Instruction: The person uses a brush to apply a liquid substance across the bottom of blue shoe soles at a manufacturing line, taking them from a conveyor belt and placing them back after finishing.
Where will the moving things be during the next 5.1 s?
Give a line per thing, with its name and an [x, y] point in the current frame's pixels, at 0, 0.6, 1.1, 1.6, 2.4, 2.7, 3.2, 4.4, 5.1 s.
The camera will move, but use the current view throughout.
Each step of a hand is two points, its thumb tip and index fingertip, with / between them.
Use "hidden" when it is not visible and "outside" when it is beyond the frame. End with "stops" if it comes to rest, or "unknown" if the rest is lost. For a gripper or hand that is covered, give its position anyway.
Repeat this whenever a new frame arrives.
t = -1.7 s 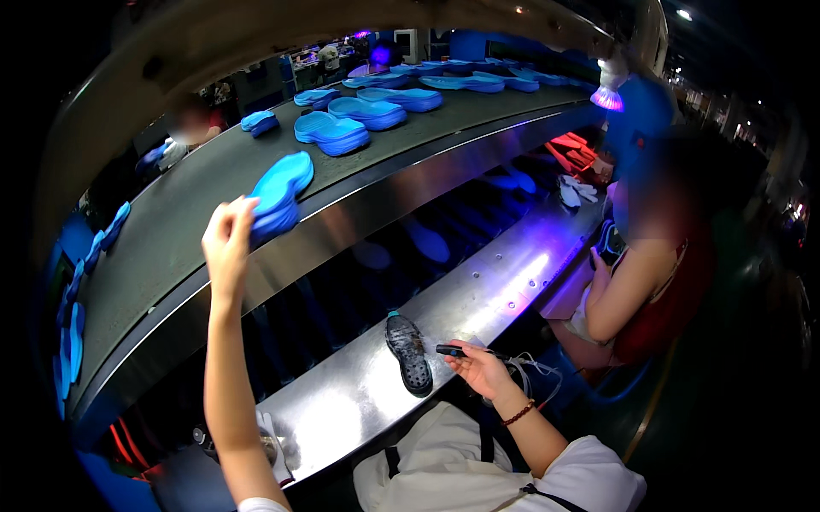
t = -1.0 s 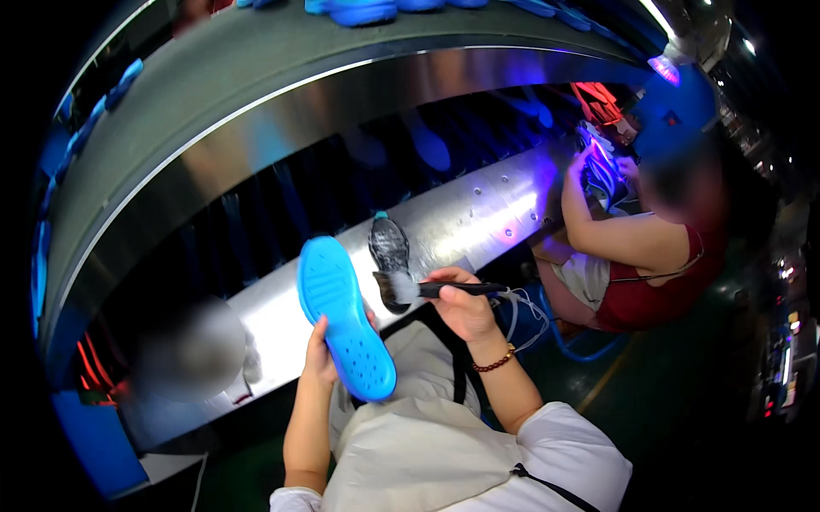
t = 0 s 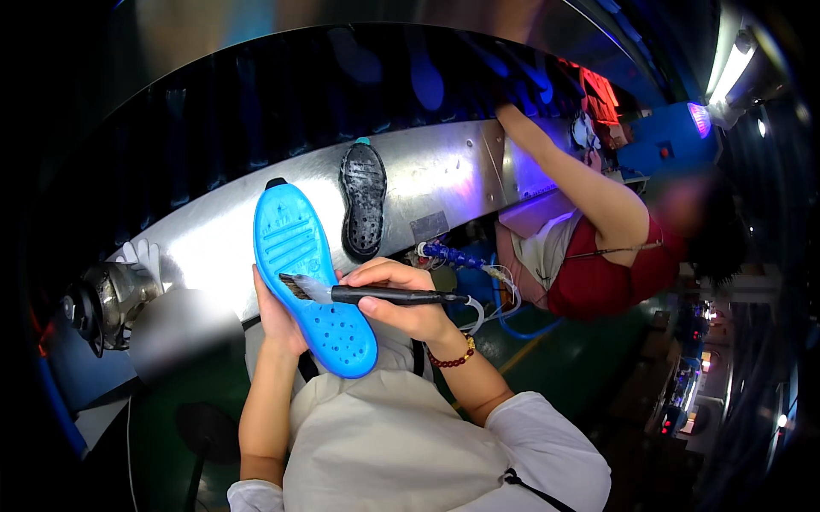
black-handled glue brush: [369, 294] [354, 296] [378, 246] [349, 184] [374, 338] [373, 324] [398, 324] [400, 361] [431, 338]
blue shoe sole: [309, 279] [310, 279] [309, 266] [310, 255] [302, 275] [289, 274] [207, 271] [353, 238] [311, 291]
left hand: [252, 266]/[311, 250] [260, 264]/[307, 254] [242, 251]/[321, 234] [235, 242]/[322, 215] [220, 261]/[297, 219] [202, 267]/[301, 224] [133, 311]/[212, 201] [251, 277]/[313, 235] [241, 286]/[285, 269]
right hand: [362, 304]/[350, 283] [341, 311]/[327, 286] [383, 247]/[368, 228] [328, 186]/[321, 172] [360, 345]/[337, 328] [363, 340]/[344, 323] [384, 358]/[371, 349] [396, 380]/[375, 375] [418, 348]/[399, 349]

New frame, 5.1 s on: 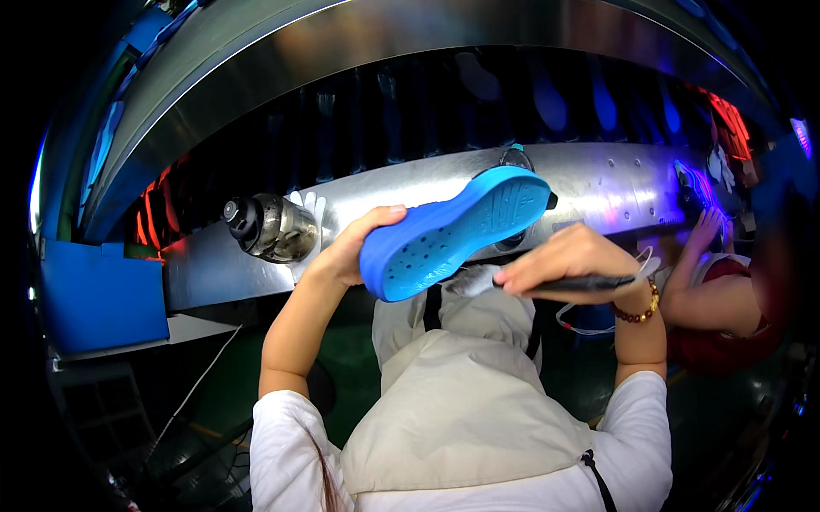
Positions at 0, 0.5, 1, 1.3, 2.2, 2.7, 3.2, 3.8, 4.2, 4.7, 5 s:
black-handled glue brush: [541, 282] [526, 248] [498, 215] [490, 319] [525, 242] [506, 276] [504, 270] [522, 273] [535, 283] [552, 246] [580, 169]
blue shoe sole: [455, 232] [433, 217] [426, 225] [395, 212] [393, 174] [438, 139] [441, 124] [490, 157] [500, 240] [480, 230] [487, 206]
left hand: [403, 206]/[438, 217] [345, 204]/[392, 201] [360, 181]/[433, 164] [323, 181]/[404, 159] [294, 146]/[386, 103] [381, 178]/[436, 155] [373, 159]/[435, 140] [406, 152]/[464, 155] [473, 210]/[484, 235] [442, 203]/[468, 216] [441, 192]/[478, 201]
right hand: [529, 292]/[512, 281] [521, 267]/[514, 251] [475, 226]/[467, 209] [477, 310]/[469, 300] [522, 247]/[513, 228] [502, 283]/[498, 260] [507, 271]/[498, 249] [512, 291]/[503, 274] [529, 293]/[514, 286] [539, 264]/[522, 244] [570, 172]/[565, 162]

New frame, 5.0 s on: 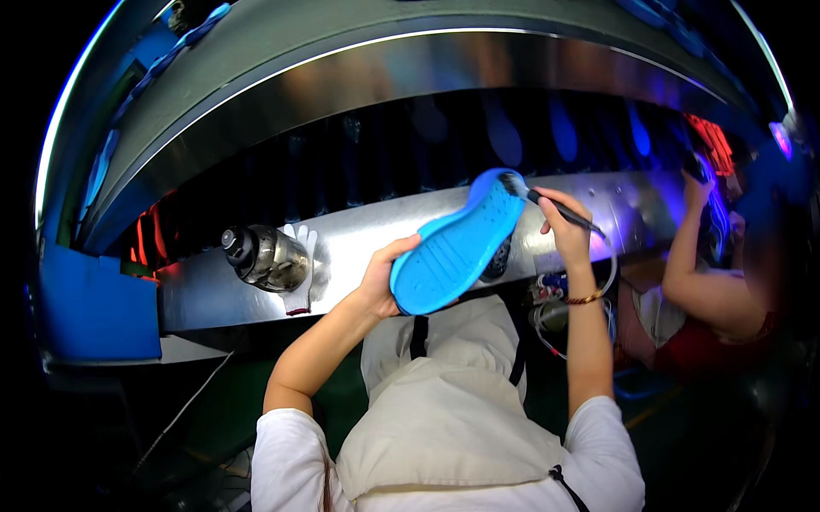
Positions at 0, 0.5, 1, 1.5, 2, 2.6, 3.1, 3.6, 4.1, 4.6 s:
black-handled glue brush: [547, 205] [544, 253] [538, 257] [548, 277] [541, 277] [570, 265] [492, 216] [451, 292] [467, 280] [481, 271]
blue shoe sole: [459, 243] [306, 138] [124, 129] stops
blue shoe sole: hidden outside outside outside outside [412, 237] [444, 266] [408, 242] [433, 262] [408, 237]
left hand: [416, 233]/[452, 238] [219, 210]/[274, 167] [217, 17]/[254, 5] [444, 1]/outside [465, 11]/outside [356, 253]/[420, 229] [380, 248]/[469, 244] [359, 234]/[417, 218] [365, 238]/[434, 222] [336, 229]/[422, 204]
right hand: [538, 208]/[533, 199] [560, 253]/[548, 246] [547, 252]/[538, 247] [558, 278]/[553, 274] [549, 275]/[541, 267] [566, 271]/[568, 253] [498, 218]/[490, 202] [441, 295]/[439, 282] [448, 286]/[440, 269] [465, 295]/[458, 279]

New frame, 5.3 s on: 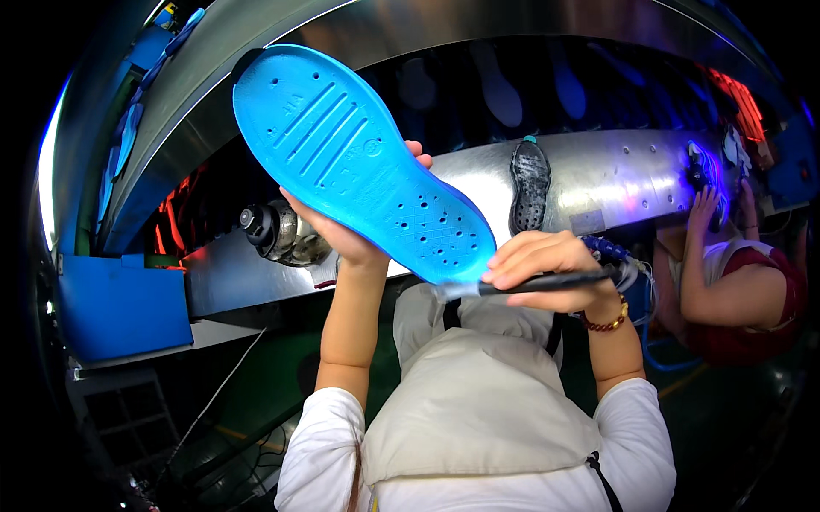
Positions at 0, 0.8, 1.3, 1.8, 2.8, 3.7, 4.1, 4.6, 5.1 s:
black-handled glue brush: [523, 284] [529, 297] [543, 266] [564, 257] [502, 313] [517, 249] [506, 268] [515, 262] [534, 291]
blue shoe sole: [361, 169] [507, 191] [488, 231] [461, 222] [416, 211] [389, 160] [427, 144] [425, 141] [466, 148]
left hand: [278, 196]/[370, 120] [419, 207]/[472, 205] [442, 216]/[468, 230] [383, 213]/[418, 213] [360, 188]/[428, 171] [314, 173]/[396, 128] [353, 202]/[406, 162] [348, 183]/[409, 143] [387, 155]/[443, 146]
right hand: [517, 293]/[507, 277] [518, 317]/[500, 303] [531, 289]/[515, 282] [551, 267]/[538, 253] [486, 305]/[482, 300] [523, 257]/[512, 236] [498, 287]/[496, 262] [509, 277]/[502, 252] [515, 304]/[505, 286]

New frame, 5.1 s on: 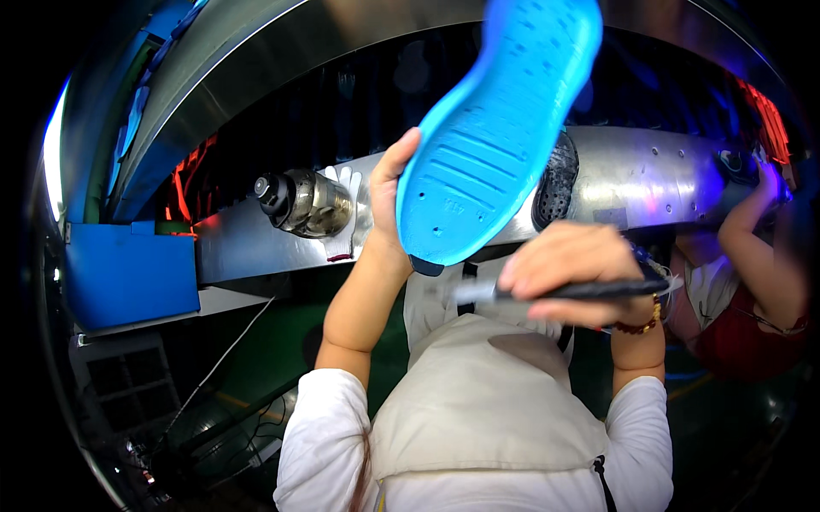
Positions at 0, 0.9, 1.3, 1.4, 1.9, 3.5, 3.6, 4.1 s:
black-handled glue brush: [553, 291] [598, 254] [584, 239] [551, 252] [552, 222] [581, 222] [581, 223] [599, 215]
blue shoe sole: [495, 132] [504, 225] [491, 195] [506, 193] [512, 197] outside stops
left hand: [409, 132]/[469, 127] [459, 206]/[464, 212] [436, 172]/[465, 182] [454, 168]/[485, 181] [450, 177]/[487, 187] outside outside [382, 22]/[398, 3]
right hand: [533, 302]/[525, 282] [584, 262]/[568, 251] [566, 266]/[553, 240] [536, 276]/[519, 255] [547, 231]/[531, 215] [585, 219]/[570, 211] [586, 219]/[571, 211] [607, 206]/[593, 201]

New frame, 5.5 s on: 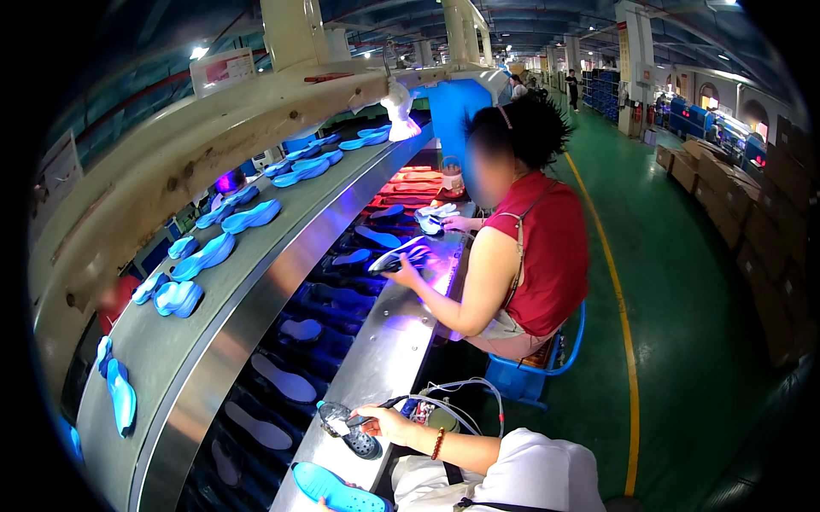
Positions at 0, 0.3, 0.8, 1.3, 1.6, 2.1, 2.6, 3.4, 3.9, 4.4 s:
black-handled glue brush: [364, 416] [366, 415] [366, 420] [351, 430] [337, 451] [322, 432] [314, 457] [317, 449] [347, 461] [358, 466]
blue shoe sole: [340, 492] [339, 489] [340, 491] [330, 476] [328, 472] [328, 469] [330, 467] [309, 469] [266, 483] [258, 485]
left hand: [322, 484]/[337, 471] [325, 481]/[340, 467] [329, 483]/[345, 468] [307, 489]/[323, 469] [292, 488]/[305, 461] [292, 487]/[325, 448] [295, 488]/[312, 455] [272, 492]/[293, 454] outside/[254, 460] [232, 511]/[241, 460]
right hand: [359, 411]/[352, 414] [360, 409]/[354, 413] [362, 414]/[355, 418] [351, 436]/[339, 431] [336, 456]/[324, 451] [322, 433]/[313, 431] [307, 463]/[299, 456] [322, 466]/[311, 464] [354, 481]/[338, 478] [360, 479]/[344, 477]

